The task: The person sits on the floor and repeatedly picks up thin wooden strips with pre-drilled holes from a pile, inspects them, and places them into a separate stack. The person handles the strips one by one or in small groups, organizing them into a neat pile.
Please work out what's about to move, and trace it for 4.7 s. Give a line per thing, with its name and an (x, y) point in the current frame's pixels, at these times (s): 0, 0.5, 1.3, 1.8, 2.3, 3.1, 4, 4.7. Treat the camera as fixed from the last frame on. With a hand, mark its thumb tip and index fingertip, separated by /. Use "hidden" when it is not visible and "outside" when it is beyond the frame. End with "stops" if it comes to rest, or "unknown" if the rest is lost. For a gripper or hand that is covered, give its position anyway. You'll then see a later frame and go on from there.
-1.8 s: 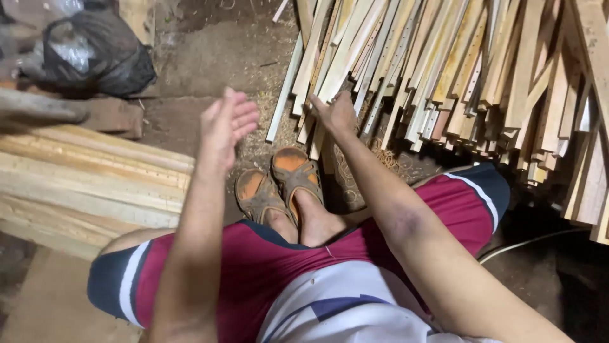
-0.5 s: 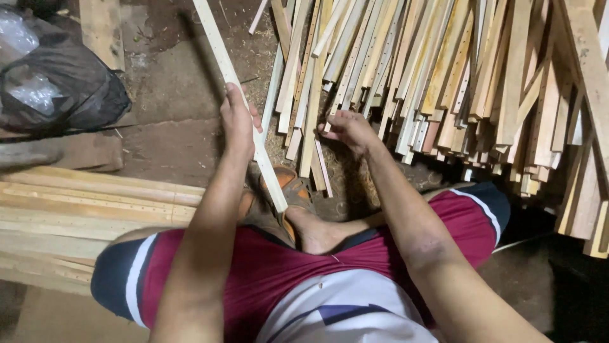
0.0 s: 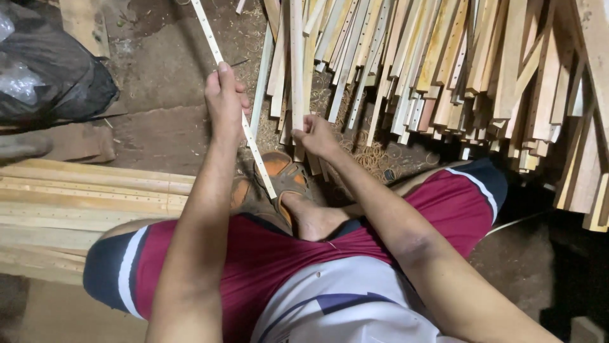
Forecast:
bundle of drilled wooden strips: (228, 88) (222, 100) (241, 99) (240, 105) (200, 106) (209, 92) (190, 62) (221, 86)
left hand: (220, 65)/(233, 74) (211, 74)/(225, 87) (232, 80)/(243, 81) (231, 81)/(239, 89) (185, 80)/(210, 89) (217, 78)/(221, 87) (217, 79)/(216, 85) (233, 74)/(235, 87)
right hand: (295, 136)/(298, 129) (298, 125)/(312, 126) (269, 156)/(262, 142) (274, 181)/(273, 171) (284, 107)/(291, 110) (299, 155)/(293, 144) (312, 58)/(328, 61) (299, 187)/(288, 159)

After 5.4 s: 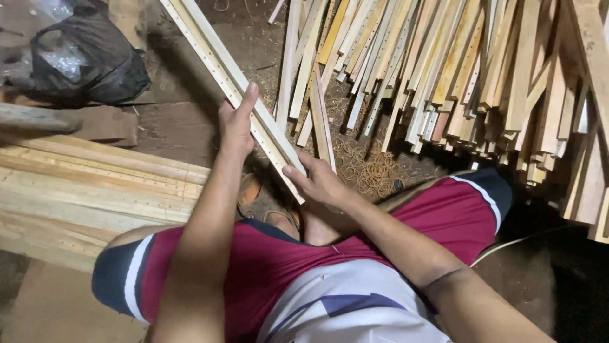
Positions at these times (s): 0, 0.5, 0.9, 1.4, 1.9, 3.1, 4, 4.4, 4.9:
bundle of drilled wooden strips: (236, 93) (232, 89) (240, 79) (254, 80) (248, 92) (234, 92) (239, 93) (249, 86) (234, 75)
left hand: (248, 89)/(241, 97) (254, 85)/(244, 92) (264, 84)/(256, 89) (277, 90)/(269, 95) (261, 85)/(248, 87) (256, 79)/(250, 87) (263, 86)/(260, 90) (264, 74)/(263, 86) (261, 84)/(256, 88)
right hand: (279, 168)/(278, 152) (322, 102)/(329, 104) (369, 87)/(374, 90) (392, 83)/(377, 86) (296, 170)/(295, 155) (313, 117)/(334, 115) (308, 141)/(314, 143) (302, 188)/(311, 182) (331, 129)/(330, 128)

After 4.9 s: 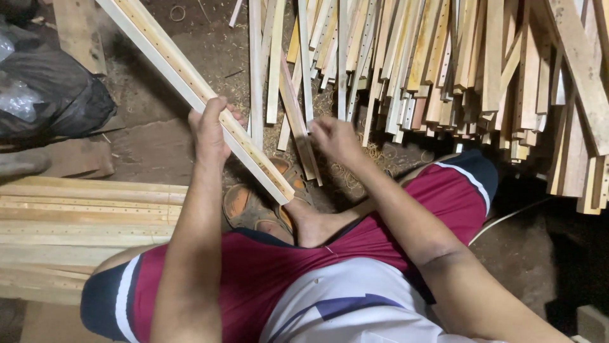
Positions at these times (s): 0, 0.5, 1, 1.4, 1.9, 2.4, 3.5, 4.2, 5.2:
bundle of drilled wooden strips: (198, 93) (219, 101) (212, 96) (196, 101) (204, 110) (188, 132) (313, 151) (297, 132) (228, 95)
left hand: (228, 98)/(225, 103) (237, 96)/(240, 104) (211, 89)/(224, 103) (216, 98)/(229, 109) (185, 94)/(204, 101) (164, 77)/(148, 65) (322, 178)/(327, 153) (325, 157)/(329, 102) (188, 10)/outside
right hand: (308, 134)/(308, 133) (351, 99)/(353, 102) (276, 166)/(270, 152) (263, 203)/(261, 149) (283, 204)/(271, 163) (317, 154)/(334, 137) (312, 85)/(317, 94) (333, 116)/(331, 116) (273, 212)/(265, 154)

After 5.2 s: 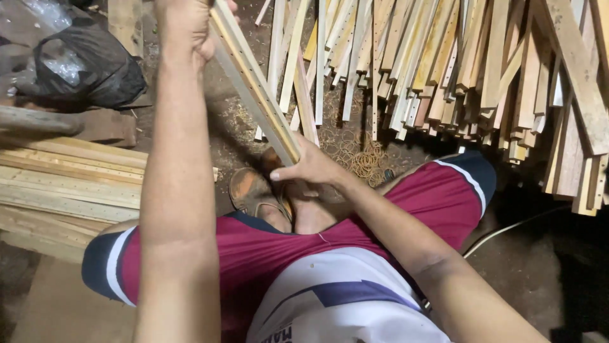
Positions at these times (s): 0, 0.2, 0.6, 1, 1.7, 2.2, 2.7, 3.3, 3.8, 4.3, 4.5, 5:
bundle of drilled wooden strips: (245, 71) (223, 67) (234, 153) (276, 108) (303, 108) (308, 125) (246, 100) (120, 185) (108, 197) (108, 197) hidden hidden
bundle of pale drilled wooden strips: hidden hidden hidden hidden hidden hidden hidden hidden hidden (351, 66) (351, 66) (359, 54)
left hand: outside (198, 8)/(103, 9) (292, 140)/(291, 111) (294, 127)/(290, 110) (327, 128)/(329, 101) (319, 147)/(323, 125) (254, 39)/(218, 32) (176, 179)/(160, 193) (98, 219)/(85, 241) (231, 129)/(238, 158) (259, 113)/(276, 123) (304, 96)/(304, 99)
right hand: (273, 178)/(273, 130) (303, 155)/(308, 123) (296, 127)/(302, 99) (344, 164)/(352, 159) (327, 104)/(333, 108) (399, 35)/(387, 36) (273, 185)/(274, 135) (221, 220)/(226, 196) (212, 227)/(217, 204) (225, 126)/(234, 159) (299, 117)/(306, 129) (336, 114)/(346, 119)

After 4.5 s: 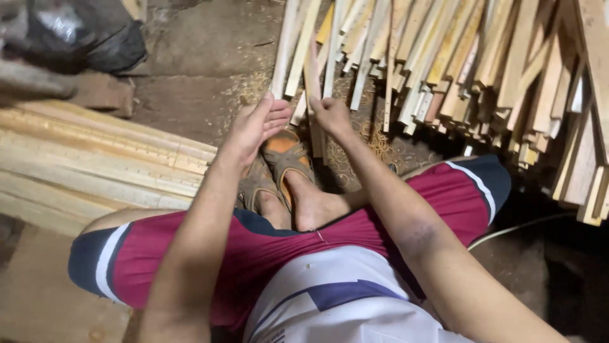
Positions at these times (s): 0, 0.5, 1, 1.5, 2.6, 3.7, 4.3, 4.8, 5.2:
bundle of pale drilled wooden strips: (369, 52) (377, 37) (320, 43) (274, 39) (273, 45) (247, 36) (260, 49) (233, 51) (247, 46)
left hand: (269, 91)/(285, 104) (317, 76)/(316, 81) (320, 46)/(320, 58) (280, 49)/(282, 61) (277, 40)/(285, 56) (262, 44)/(260, 57) (268, 44)/(269, 57) (257, 61)/(249, 70) (266, 56)/(261, 66)
right hand: (308, 100)/(313, 113) (345, 100)/(355, 105) (320, 135)/(316, 130) (324, 100)/(332, 100) (281, 124)/(275, 125) (339, 68)/(334, 77) (276, 125)/(275, 125) (287, 99)/(287, 105) (314, 81)/(305, 93)

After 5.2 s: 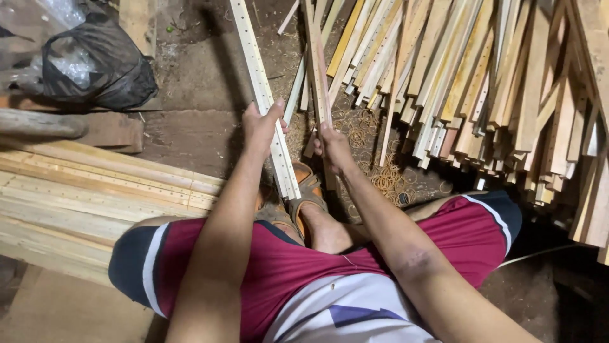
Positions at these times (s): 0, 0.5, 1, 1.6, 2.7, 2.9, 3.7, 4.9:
bundle of pale drilled wooden strips: (264, 95) (265, 95) (272, 104) (250, 102) (262, 101) (253, 104) (265, 99) (247, 114)
left hand: (280, 99)/(273, 107) (284, 95)/(271, 97) (288, 97)/(276, 98) (254, 87)/(263, 86) (284, 93)/(278, 102) (277, 97)/(275, 104) (288, 95)/(284, 103) (248, 90)/(263, 96)
right hand: (325, 120)/(316, 131) (300, 145)/(297, 146) (283, 183)/(284, 165) (297, 199)/(294, 182) (301, 184)/(300, 168) (311, 156)/(313, 154) (348, 149)/(350, 148) (291, 208)/(292, 168)

